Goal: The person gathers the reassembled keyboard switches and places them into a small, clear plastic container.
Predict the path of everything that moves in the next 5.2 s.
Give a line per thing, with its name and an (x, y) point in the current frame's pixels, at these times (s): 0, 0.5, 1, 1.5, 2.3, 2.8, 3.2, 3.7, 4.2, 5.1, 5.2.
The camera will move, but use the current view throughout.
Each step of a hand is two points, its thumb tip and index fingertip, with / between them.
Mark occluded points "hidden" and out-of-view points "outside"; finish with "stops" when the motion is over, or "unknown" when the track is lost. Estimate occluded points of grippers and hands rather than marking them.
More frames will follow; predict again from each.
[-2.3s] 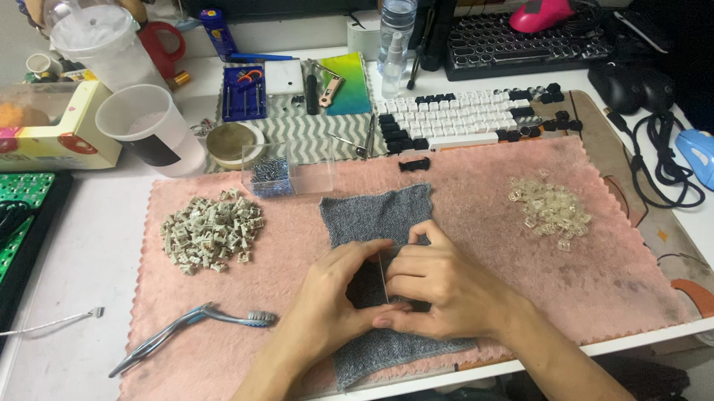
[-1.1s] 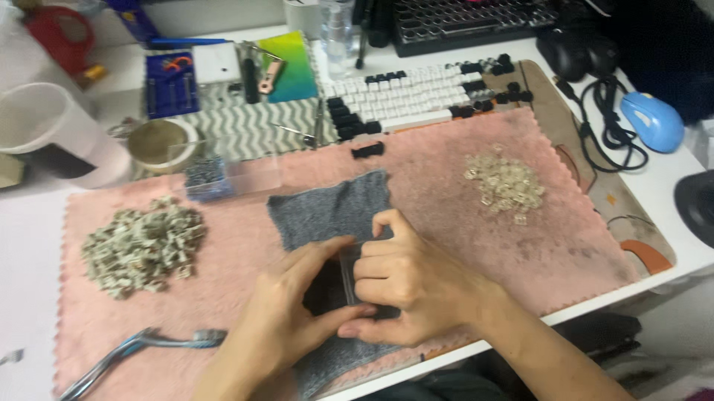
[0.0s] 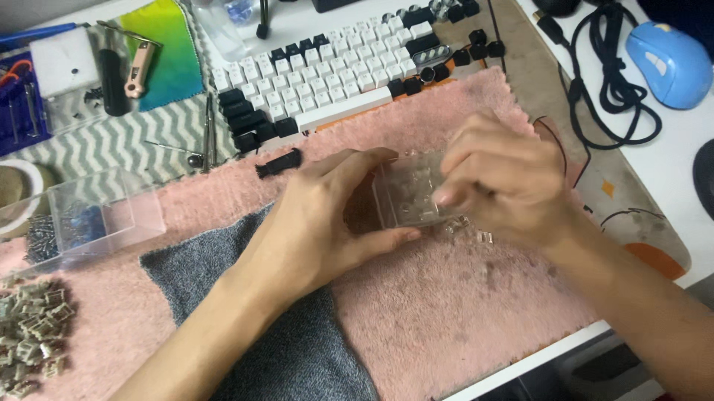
small clear plastic container: (411, 192) (399, 198) (384, 202) (379, 199) (378, 198) (377, 199) (385, 199) (392, 197) (398, 199) (401, 201) (402, 204)
left hand: (415, 243)/(391, 153) (393, 247)/(373, 162) (390, 250)/(375, 167) (389, 252)/(372, 168) (386, 254)/(369, 171) (387, 252)/(369, 168) (389, 261)/(371, 169) (386, 255)/(366, 170) (384, 253)/(366, 169) (389, 259)/(364, 179) (388, 262)/(365, 182)
right hand: (438, 204)/(452, 202) (451, 158)/(445, 154) (367, 272)/(384, 223) (370, 285)/(381, 230) (361, 297)/(399, 247) (353, 287)/(399, 248) (359, 277)/(398, 238) (366, 284)/(386, 243) (384, 251)/(393, 242) (400, 214)/(394, 191) (391, 222)/(396, 198)

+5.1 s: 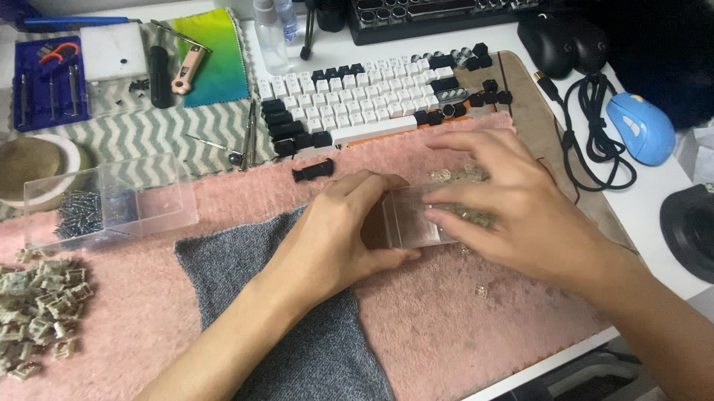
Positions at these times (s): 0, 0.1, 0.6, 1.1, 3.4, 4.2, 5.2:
small clear plastic container: (415, 216) (416, 219) (412, 215) (383, 176) stops
gray knit cloth: (288, 329) (288, 329) (288, 329) (288, 329) (288, 329) (288, 329) (295, 315)
handful of clear switch housings: hidden hidden (477, 213) (477, 213) (496, 217) outside (283, 385)
left hand: (416, 261)/(401, 188) (414, 264)/(402, 191) (414, 257)/(393, 187) (389, 206)/(363, 143) outside outside outside
right hand: (431, 222)/(426, 201) (416, 230)/(420, 210) (488, 203)/(480, 196) (468, 255)/(458, 164) (483, 203)/(489, 208) outside outside

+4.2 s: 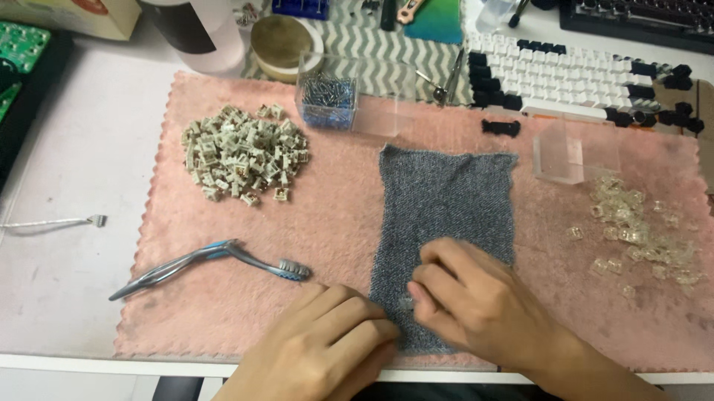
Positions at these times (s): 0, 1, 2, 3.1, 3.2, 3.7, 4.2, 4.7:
gray knit cloth: (445, 245) (441, 245) (432, 251) (432, 252) (433, 253) (424, 267) (419, 265) (417, 256)
handful of clear switch housings: (422, 301) (453, 288) (453, 288) (472, 280) (478, 275) (477, 271) (477, 269) (476, 264)
left hand: (393, 344)/(389, 334) (409, 340)/(414, 315) (423, 191)/(417, 162) (384, 180)/(363, 198) (376, 192)/(357, 214) (343, 283)/(327, 283) (408, 203)/(407, 177) (394, 163)/(396, 165)
right hand: (412, 285)/(420, 288) (506, 365)/(517, 342) (511, 369)/(521, 354) (580, 310)/(574, 295) (588, 293)/(584, 274) (567, 233)/(560, 219) (553, 237)/(545, 214) (560, 266)/(559, 242)

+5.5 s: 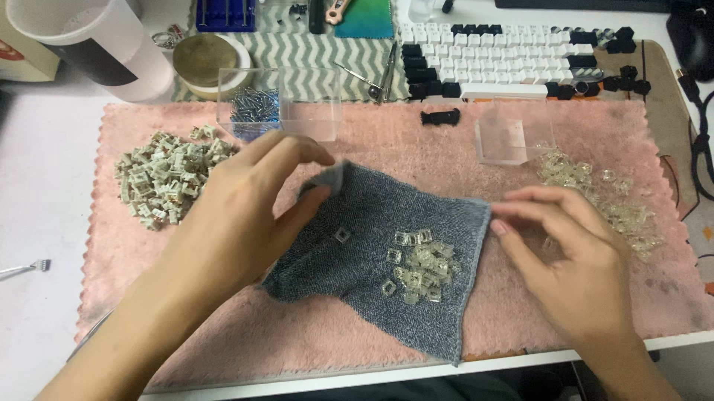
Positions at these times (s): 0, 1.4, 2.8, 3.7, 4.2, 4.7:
gray knit cloth: (379, 261) (400, 280) stops
handful of clear switch housings: (422, 268) (445, 284) (449, 273) (434, 274) (434, 274) (439, 278)
handful of clear switch housings: (625, 217) (625, 217) (625, 217) (633, 235) (628, 238) (629, 244)
left hand: (325, 194)/(325, 174) (457, 350)/(438, 236) (463, 305)/(456, 245) (379, 271)/(377, 248) (385, 323)/(374, 260) (435, 317)/(439, 245)
right hand: (498, 237)/(495, 217) (458, 338)/(443, 233) (575, 270)/(605, 194) (589, 236)/(622, 222) (606, 219)/(632, 232) (608, 224)/(624, 233)

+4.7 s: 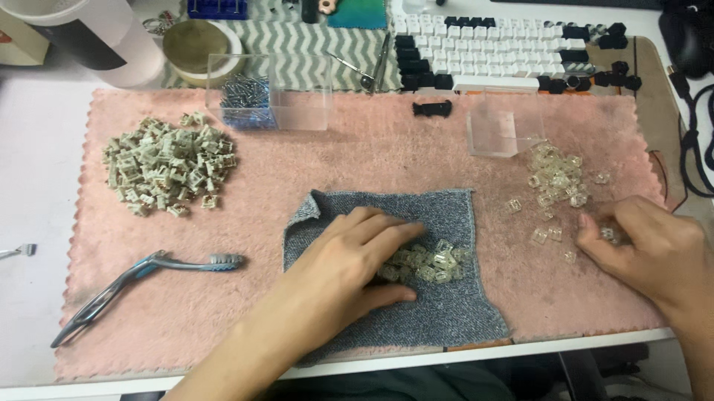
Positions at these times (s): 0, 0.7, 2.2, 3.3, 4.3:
handful of clear switch housings: (422, 264) hidden (364, 267) (400, 264) (357, 263)
handful of clear switch housings: (610, 234) hidden (418, 254) (419, 271) (419, 271)
left hand: (415, 300)/(420, 228) (331, 320)/(316, 219) (375, 290)/(376, 227) (415, 296)/(412, 225) (292, 388)/(288, 339)
right hand: (590, 214)/(605, 222) (316, 266)/(340, 265) (404, 257)/(384, 254) (445, 307)/(425, 242) (509, 360)/(498, 331)

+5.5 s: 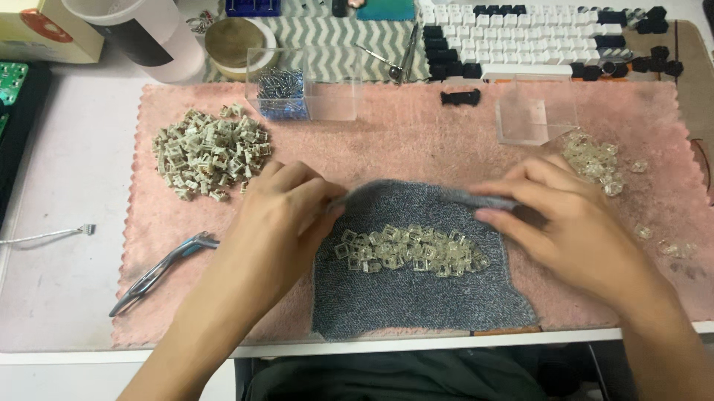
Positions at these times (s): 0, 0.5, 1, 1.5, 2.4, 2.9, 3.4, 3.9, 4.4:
gray knit cloth: (413, 256) (419, 280) (420, 282) (421, 289) (417, 286) (419, 299) (416, 296) (426, 298) (421, 299)
left hand: (343, 208)/(347, 199) (328, 291)/(341, 280) (355, 307)/(323, 305) (392, 296)/(345, 285) (343, 273)/(368, 250) (331, 329)/(341, 297) (326, 335)/(331, 314) (342, 323)/(339, 311) (323, 337)/(328, 322)
right hand: (485, 222)/(471, 189) (513, 291)/(502, 277) (490, 298)/(499, 294) (446, 304)/(507, 289) (459, 275)/(442, 235) (479, 327)/(452, 277) (492, 334)/(473, 285) (511, 319)/(509, 307) (520, 317)/(514, 301)

